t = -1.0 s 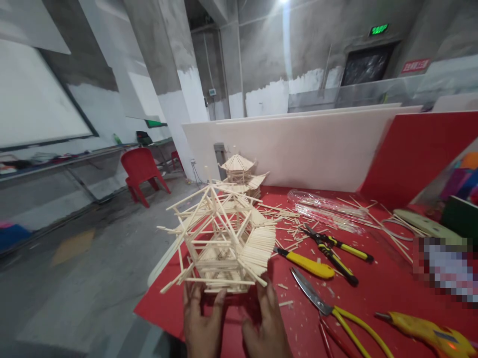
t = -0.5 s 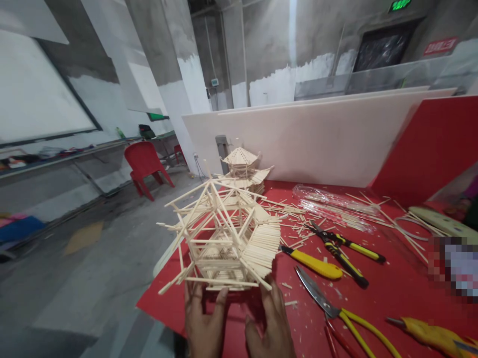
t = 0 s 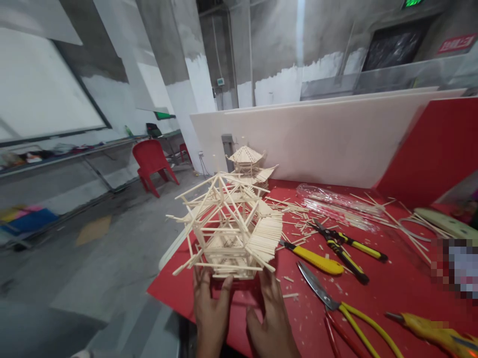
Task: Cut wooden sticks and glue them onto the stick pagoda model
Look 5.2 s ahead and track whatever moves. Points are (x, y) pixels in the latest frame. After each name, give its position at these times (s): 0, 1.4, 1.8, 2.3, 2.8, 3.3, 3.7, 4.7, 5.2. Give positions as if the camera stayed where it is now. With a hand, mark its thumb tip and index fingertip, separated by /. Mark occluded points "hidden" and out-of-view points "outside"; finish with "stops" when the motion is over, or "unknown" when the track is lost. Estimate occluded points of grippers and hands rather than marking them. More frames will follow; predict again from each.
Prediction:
left hand: (224, 277)/(210, 266) (221, 278)/(211, 266) (221, 278)/(212, 267) (222, 279)/(211, 266) (221, 279)/(212, 267) (221, 279)/(213, 266) (222, 280)/(211, 265) (255, 275)/(247, 261) (259, 274)/(251, 258)
right hand: (257, 307)/(261, 271) (258, 310)/(259, 270) (258, 310)/(259, 270) (258, 309)/(259, 270) (258, 309)/(257, 269) (257, 308)/(254, 269) (260, 311)/(257, 268) (296, 318)/(287, 319) (314, 331)/(316, 346)

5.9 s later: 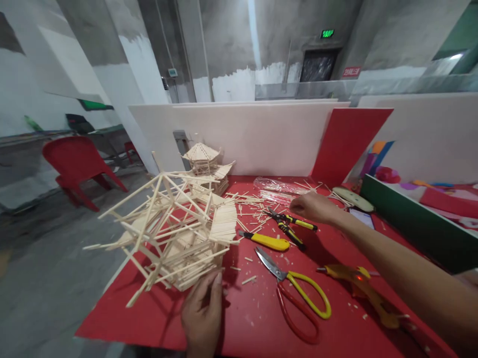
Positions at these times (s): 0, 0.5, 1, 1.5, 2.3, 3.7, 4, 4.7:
short wooden stick: hidden hidden hidden hidden (243, 205) (223, 242) (224, 241) (234, 249)
left hand: (219, 280)/(220, 274) (235, 271)/(236, 266) (237, 270)/(238, 264) (236, 269)/(237, 267) (298, 270)/(301, 256) (220, 244)/(221, 252) (223, 244)/(225, 254) (241, 283)/(236, 268)
right hand: (290, 213)/(292, 213) (280, 224)/(279, 219) (274, 228)/(273, 222) (258, 226)/(258, 220) (241, 213)/(241, 207) (232, 248)/(228, 242) (233, 247)/(230, 242) (243, 255)/(241, 252)

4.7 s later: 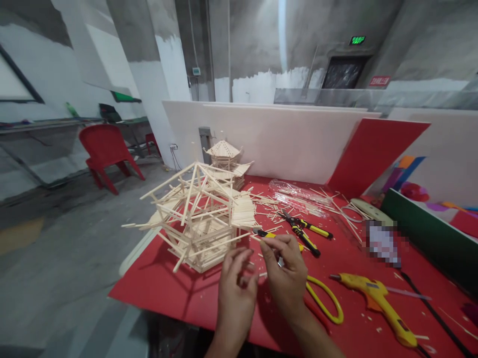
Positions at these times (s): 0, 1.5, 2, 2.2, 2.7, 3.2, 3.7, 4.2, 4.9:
yellow hot glue gun: (371, 289) (371, 289) (371, 289) (371, 289) (371, 289) (384, 271) (301, 236) (267, 239) (269, 241)
short wooden stick: (256, 239) (243, 228) (249, 228) (252, 231) (254, 231) (248, 241) (245, 233) (241, 236) (242, 235)
left hand: (260, 270)/(256, 257) (249, 226)/(240, 234) (249, 226)/(244, 229) (248, 228)/(244, 230) (252, 229)/(243, 228) (254, 249)/(246, 246) (253, 237)/(247, 238) (247, 234)/(250, 238) (246, 231)/(252, 237)
right hand: (265, 245)/(263, 242) (285, 243)/(280, 239) (339, 265)/(334, 265) (372, 290)/(372, 289) unknown

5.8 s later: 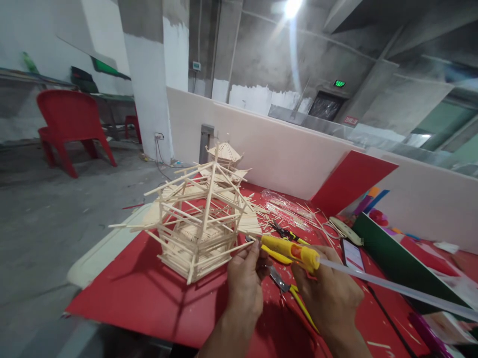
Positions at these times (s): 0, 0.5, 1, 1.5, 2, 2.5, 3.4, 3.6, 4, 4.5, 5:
yellow hot glue gun: (297, 254) (304, 251) (312, 249) (319, 250) (316, 249) stops
left hand: (263, 240)/(260, 248) (259, 240)/(252, 240) (255, 237)/(249, 240) stops

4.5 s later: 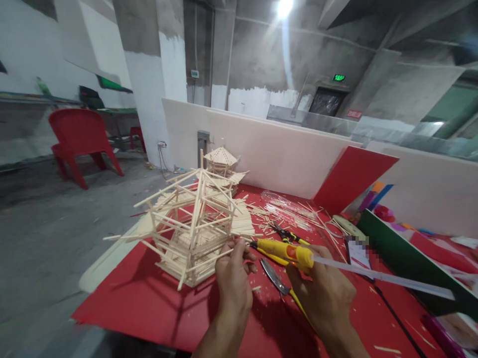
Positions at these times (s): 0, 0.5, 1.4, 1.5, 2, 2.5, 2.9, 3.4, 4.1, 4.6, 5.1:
yellow hot glue gun: (291, 254) (291, 254) (296, 254) (304, 256) (338, 264) (330, 254) (324, 252) (322, 258) (311, 255) (326, 265) (327, 264)
tiny wooden stick offcut: hidden hidden hidden hidden (251, 277) (259, 269) (265, 263) (267, 268) (252, 261) (247, 273) (248, 271)
left hand: (245, 239)/(240, 244) (246, 238)/(240, 244) (248, 239)/(242, 243) (248, 243)/(244, 247) (250, 279)/(255, 279) (259, 270)/(260, 272) (273, 263)/(264, 266) (275, 272)/(264, 266) (260, 268)/(249, 266) (243, 276)/(244, 283) (239, 272)/(236, 271)
right hand: (296, 259)/(295, 250) (296, 258)/(294, 250) (299, 262)/(301, 252) (303, 263)/(307, 254) (332, 276)/(336, 279) (327, 267)/(321, 268) (321, 265)/(321, 274) (309, 275)/(323, 281) (301, 272)/(320, 284) (317, 285)/(332, 289) (318, 282)/(327, 285)

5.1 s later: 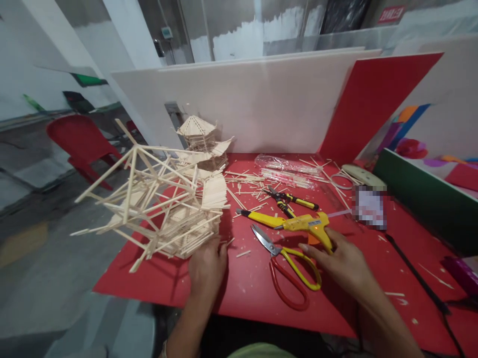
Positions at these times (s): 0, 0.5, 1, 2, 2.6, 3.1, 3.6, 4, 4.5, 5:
yellow hot glue gun: (311, 225) (304, 212) (299, 214) (269, 222) (338, 233) (342, 241) stops
scissors with red and yellow handles: (276, 252) (276, 252) (276, 252) (276, 252) (276, 252) (275, 252) (285, 252) (274, 253) (264, 264) (264, 267)
tiny wooden stick offcut: (230, 242) (226, 239) (221, 236) stops
short wooden stick: (243, 254) (243, 254) (243, 254) (246, 246) (246, 243) (245, 249) (239, 250) (239, 246) (235, 249) (235, 250)
left hand: (223, 244)/(223, 242) (224, 245)/(231, 248) (227, 251)/(231, 253) (249, 249)/(255, 248) (249, 247)/(253, 254) (246, 252)/(248, 254) (237, 249)/(235, 250) (238, 248)/(237, 250) (238, 254)/(239, 251) (240, 254)/(243, 256)
right hand: (302, 243)/(315, 243) (293, 234)/(307, 232) (289, 234)/(303, 233) (260, 243)/(260, 234) (344, 248)/(345, 247) (291, 266)/(282, 252) (282, 275)/(281, 243) (270, 278)/(272, 243) (260, 292)/(259, 258) (262, 295)/(257, 263)

